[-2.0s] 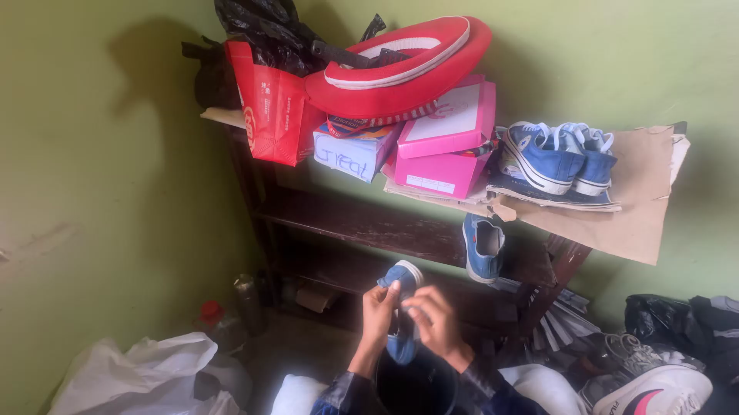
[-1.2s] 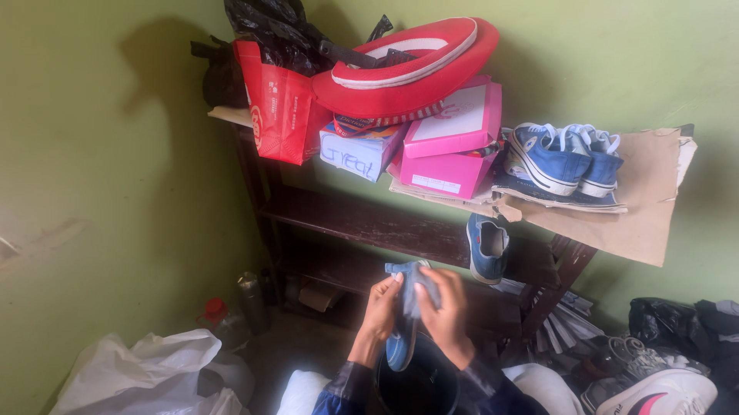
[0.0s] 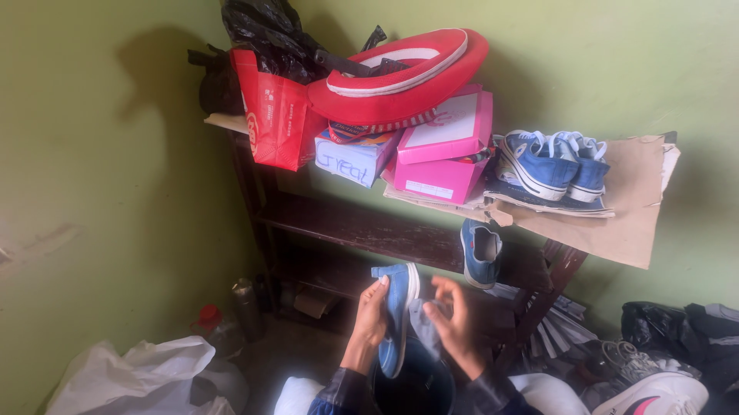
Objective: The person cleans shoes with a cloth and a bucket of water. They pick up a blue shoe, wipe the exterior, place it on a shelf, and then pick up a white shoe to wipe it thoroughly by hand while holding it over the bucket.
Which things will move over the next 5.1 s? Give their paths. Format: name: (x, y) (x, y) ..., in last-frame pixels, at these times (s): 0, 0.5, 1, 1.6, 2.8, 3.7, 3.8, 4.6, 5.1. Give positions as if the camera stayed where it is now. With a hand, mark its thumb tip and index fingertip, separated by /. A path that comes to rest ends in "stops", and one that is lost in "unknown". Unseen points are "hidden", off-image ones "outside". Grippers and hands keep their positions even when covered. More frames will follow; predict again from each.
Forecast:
blue slip-on shoe: (396, 318) (414, 322) (403, 334) (412, 355) (385, 315) stops
grey cloth: (426, 324) (444, 336) (444, 350) (455, 359) (408, 316) (423, 299) (421, 304) (407, 315) (432, 290)
left hand: (386, 278)/(400, 280) (399, 314)/(412, 298) (408, 364)/(417, 363) (441, 372)/(450, 370) (405, 303)/(417, 294) stops
right hand: (425, 305)/(432, 280) (429, 317)/(420, 284) (427, 346)/(403, 304) (439, 357)/(400, 331) (421, 312)/(406, 306) (430, 295)/(419, 293) (429, 298)/(417, 294) (412, 331)/(404, 332) (439, 303)/(428, 294)

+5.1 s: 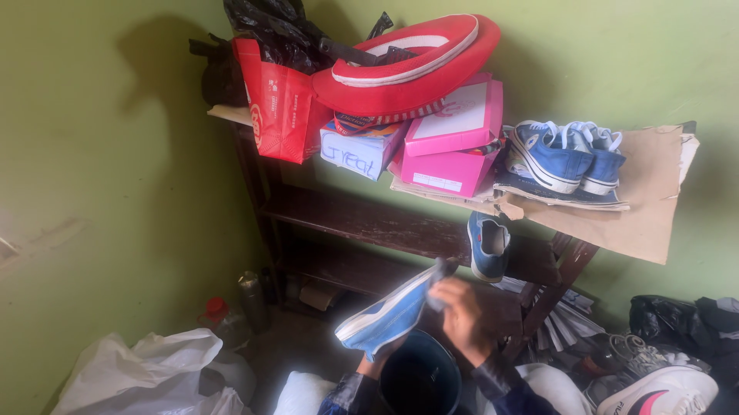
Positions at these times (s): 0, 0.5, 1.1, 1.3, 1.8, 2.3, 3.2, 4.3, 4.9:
blue slip-on shoe: (390, 314) (393, 317) (398, 304) (404, 300) (403, 299) (402, 300) (398, 300) (399, 299) (408, 296)
grey cloth: (439, 286) (449, 284) (465, 271) (484, 270) (428, 301) (451, 278) (456, 277) (441, 279) (465, 303)
left hand: (405, 298)/(421, 292) (406, 297)/(422, 292) (406, 301)/(423, 297) (402, 292)/(423, 286) (398, 293)/(421, 288) (398, 292)/(421, 288) (394, 296)/(414, 293) (399, 291)/(418, 291) (390, 288)/(416, 282)
right hand: (445, 299)/(435, 290) (456, 293)/(446, 281) (475, 278)/(469, 263) (484, 273)/(486, 259) (441, 301)/(438, 292) (456, 286)/(452, 272) (465, 285)/(456, 271) (454, 285)/(445, 274) (474, 273)/(463, 267)

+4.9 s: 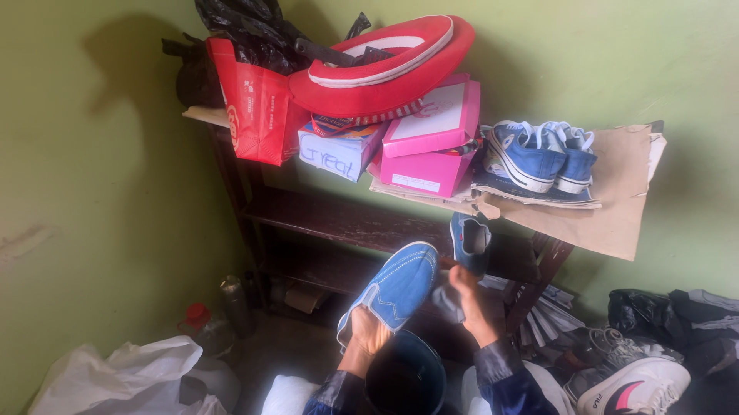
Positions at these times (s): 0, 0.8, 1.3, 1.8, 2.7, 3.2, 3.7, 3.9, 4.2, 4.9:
blue slip-on shoe: (390, 294) (427, 288) (432, 285) (423, 284) (469, 275) (510, 257) (500, 253) (506, 247) (505, 255) (509, 253)
grey cloth: (447, 300) (461, 303) (467, 304) (466, 300) (507, 297) (537, 298) (537, 296) (535, 295) (523, 302) (509, 303)
left hand: (373, 287)/(398, 280) (387, 287)/(401, 276) (334, 279)/(326, 258) (382, 300)/(386, 279) (453, 335)/(460, 319) (526, 297)/(526, 277) (516, 287)/(517, 261) (510, 276)/(513, 255) (468, 266)/(471, 251) (467, 275)/(479, 254)
right hand: (455, 269)/(444, 263) (459, 264)/(444, 265) (473, 254)/(456, 257) (467, 256)/(452, 260) (520, 259)/(511, 264) (553, 271)/(547, 264) (552, 271)/(549, 266) (552, 270)/(548, 264) (518, 266)/(519, 252) (510, 268)/(518, 252)

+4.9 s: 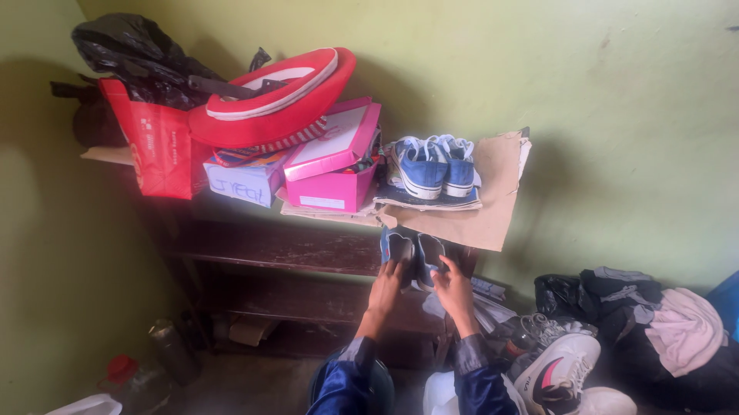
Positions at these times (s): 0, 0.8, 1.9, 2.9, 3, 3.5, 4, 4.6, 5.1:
blue slip-on shoe: (431, 256) (423, 262) (423, 262) (423, 262) (425, 263) (426, 257) (437, 262) (427, 275) (427, 275)
grey cloth: (435, 304) (381, 346) (384, 324) (335, 337) (335, 333) stops
left hand: (397, 282)/(406, 260) (298, 370)/(298, 359) (314, 359)/(311, 338) (337, 349)/(335, 318) (335, 348)/(331, 318) stops
right hand: (433, 270)/(440, 254) (374, 307)/(361, 303) (376, 291)/(377, 285) (400, 282)/(399, 271) (417, 279)/(428, 258) (419, 283)/(434, 261) (427, 284)/(451, 269) (380, 288)/(413, 258) (385, 283)/(412, 261)

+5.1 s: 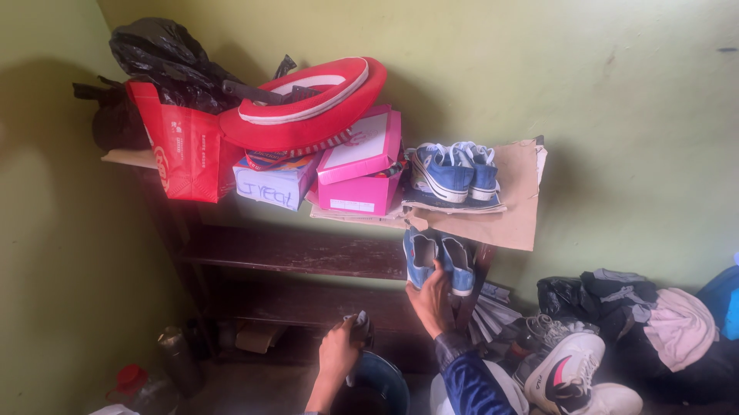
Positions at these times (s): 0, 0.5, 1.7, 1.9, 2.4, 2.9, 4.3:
grey cloth: (360, 330) (355, 330) (350, 330) (349, 328) (344, 324) (339, 327) (351, 327)
pair of blue lace-up sneakers: (454, 171) (454, 171) (450, 175) (451, 176) (457, 163) (389, 173) (430, 247)
left hand: (360, 346)/(355, 316) (355, 345)/(350, 315) (349, 345)/(345, 318) (348, 341)/(343, 316) (341, 336)/(336, 310) (337, 338)/(332, 314) (348, 340)/(344, 315)
right hand: (409, 283)/(436, 260) (414, 287)/(443, 265) (442, 191)/(459, 185) (444, 192)/(462, 193) (451, 179)/(470, 171) (403, 245)/(424, 227) (425, 251)/(439, 244)

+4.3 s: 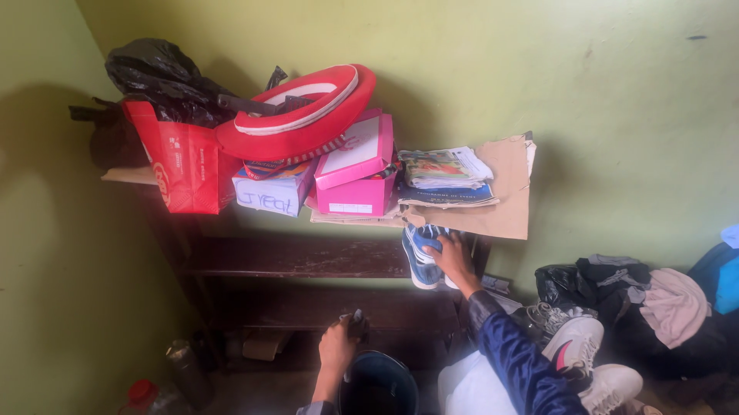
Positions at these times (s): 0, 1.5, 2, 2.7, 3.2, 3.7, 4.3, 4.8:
grey cloth: (358, 326) (479, 307) hidden hidden hidden hidden hidden hidden
white sneaker with pink stripe: (573, 349) (573, 349) (573, 349) (569, 327) (576, 276) (412, 340) (339, 349) (318, 339)
left hand: (355, 339)/(350, 315) (366, 325)/(365, 313) (369, 328)/(364, 317) (366, 333)/(361, 325) (360, 329)/(356, 320) (335, 317)/(338, 327) (365, 342)/(372, 333) (359, 329)/(358, 320)
right hand: (425, 247)/(438, 239) (482, 304)/(475, 291) (578, 365)/(596, 367) (547, 366)/(542, 370) (569, 324)/(563, 322) (480, 307)/(480, 294) (385, 320)/(387, 306) (366, 327)/(360, 309)

